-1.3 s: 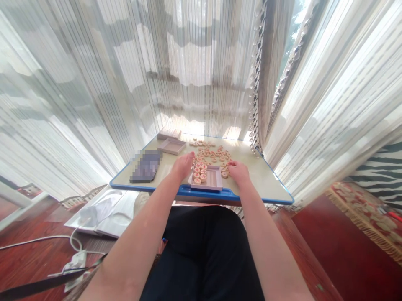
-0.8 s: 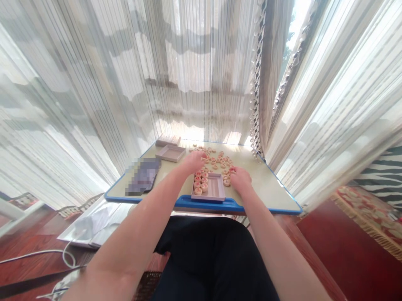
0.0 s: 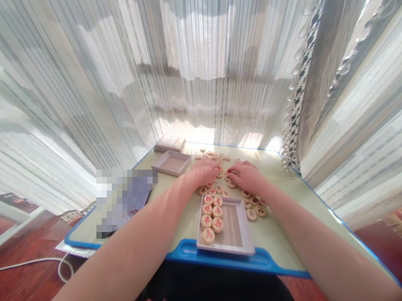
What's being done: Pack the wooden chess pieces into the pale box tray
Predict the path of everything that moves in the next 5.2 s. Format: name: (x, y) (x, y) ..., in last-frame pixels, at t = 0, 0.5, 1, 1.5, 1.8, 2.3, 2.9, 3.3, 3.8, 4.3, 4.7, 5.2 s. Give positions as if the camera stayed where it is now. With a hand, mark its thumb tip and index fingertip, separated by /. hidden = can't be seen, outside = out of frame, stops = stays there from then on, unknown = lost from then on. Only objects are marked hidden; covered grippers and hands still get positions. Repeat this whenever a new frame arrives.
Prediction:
round wooden chess piece with red character: hidden hidden hidden hidden hidden hidden (227, 171) (227, 170) (235, 173) (234, 172) (238, 172) (234, 181)
left hand: (216, 171)/(218, 172) (220, 168)/(217, 173) (216, 171)/(220, 171) (222, 171)/(221, 172) (226, 172)/(229, 167) (227, 171)/(223, 169) (223, 175)/(224, 173) (227, 175)/(224, 174) (228, 175)/(225, 175) (229, 177)/(228, 174) (230, 176)/(226, 175) (219, 164)/(216, 164)
right hand: (230, 174)/(228, 174) (230, 175)/(225, 175) (229, 177)/(224, 178) (230, 168)/(230, 164) (231, 167)/(232, 167) (227, 172)/(228, 166) (231, 174)/(229, 168) (230, 175)/(225, 169) (233, 176)/(225, 169) (233, 174)/(228, 172) (233, 176)/(226, 171) (232, 190)/(229, 185)

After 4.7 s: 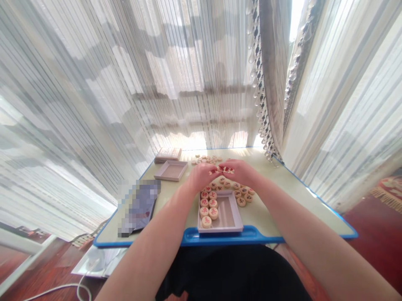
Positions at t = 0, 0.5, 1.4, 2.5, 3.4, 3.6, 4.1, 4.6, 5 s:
round wooden chess piece with red character: (227, 170) (224, 177) (228, 218) (224, 221) stops
left hand: (221, 174)/(218, 174) (209, 165)/(208, 165) (205, 188)/(205, 188) (203, 187)/(203, 189) (202, 188)/(205, 188) (202, 189)/(205, 188) stops
right hand: (223, 174)/(217, 170) (223, 185)/(221, 182) (230, 216)/(230, 214) (227, 220)/(228, 222) (229, 220)/(228, 223) (229, 220)/(228, 222) (229, 221)/(231, 226) (229, 221)/(228, 223) (228, 223)/(226, 225)

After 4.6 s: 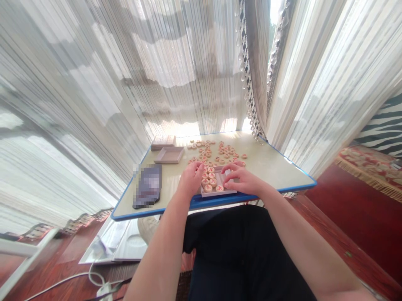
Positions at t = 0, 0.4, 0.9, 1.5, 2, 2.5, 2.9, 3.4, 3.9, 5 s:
left hand: (202, 165)/(204, 167) (202, 164)/(204, 167) (202, 164)/(204, 167) (203, 164)/(204, 167) (202, 164)/(205, 169) (197, 163)/(197, 162) (193, 145)/(196, 145) (198, 154)/(204, 155) (198, 158)/(207, 158) (198, 155)/(206, 157)
right hand: (225, 186)/(224, 188) (224, 187)/(223, 190) (224, 187)/(220, 189) (223, 188)/(220, 191) (223, 188)/(222, 191) (224, 175)/(220, 175) (210, 155)/(206, 158) (209, 159)/(206, 161) (213, 158)/(209, 160) (213, 157)/(213, 159)

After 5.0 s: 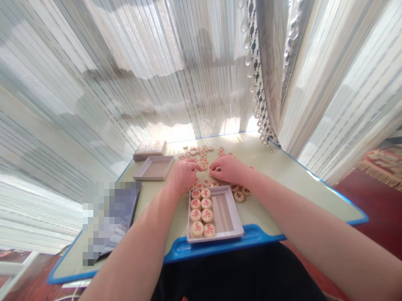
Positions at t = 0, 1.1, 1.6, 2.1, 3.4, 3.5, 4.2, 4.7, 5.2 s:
round wooden chess piece with red character: (212, 171) (208, 170) (213, 230) (209, 234) (210, 227) stops
round wooden chess piece: hidden hidden (178, 199) (175, 213) (182, 212) (183, 210) stops
left hand: (191, 170)/(202, 171) (187, 167)/(194, 156) (183, 195)/(189, 191) (189, 216)/(188, 199) (190, 219)/(194, 201) (190, 218)/(194, 200) (197, 217)/(196, 199) (189, 219)/(194, 199) (189, 218)/(194, 200)
right hand: (211, 171)/(211, 174) (207, 173)/(205, 171) (214, 239)/(211, 236) (209, 242)/(208, 239) (212, 230)/(207, 230) (212, 228)/(207, 229) (211, 214)/(207, 213) (212, 214)/(207, 212) (212, 218)/(209, 211)

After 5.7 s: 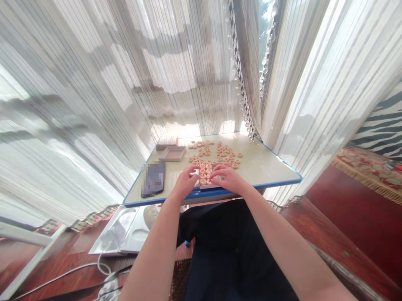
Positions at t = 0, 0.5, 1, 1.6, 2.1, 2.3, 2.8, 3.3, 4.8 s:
left hand: (198, 176)/(201, 169) (197, 176)/(200, 169) (196, 175)/(199, 168) (196, 174)/(199, 168) (197, 175)/(200, 169) (196, 175)/(198, 168) (193, 171)/(198, 170) (199, 143)/(205, 139) (204, 147)/(205, 146)
right hand: (211, 180)/(210, 180) (223, 166)/(219, 166) (223, 168)/(219, 168) (227, 167)/(222, 165) (236, 166)/(235, 158) (233, 166)/(231, 160) (230, 167)/(229, 160) (227, 167)/(225, 163) (227, 143)/(225, 146)

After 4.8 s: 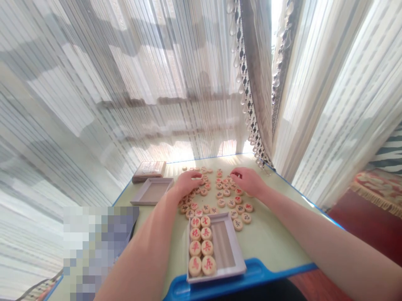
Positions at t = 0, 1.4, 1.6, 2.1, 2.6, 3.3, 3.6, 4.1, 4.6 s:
left hand: (201, 181)/(202, 177) (200, 178)/(199, 185) (200, 180)/(199, 180) (185, 178)/(183, 176) (188, 180)/(189, 180) (188, 176)/(194, 175) (189, 175)/(193, 177) (185, 180)/(195, 174) (187, 179)/(192, 179)
right hand: (233, 175)/(230, 178) (211, 173)/(212, 173) (212, 173)/(213, 172) (213, 171)/(212, 171) (203, 173)/(198, 167) (204, 175)/(202, 176) (204, 176)/(202, 176) (206, 178)/(200, 178) (202, 183)/(200, 183)

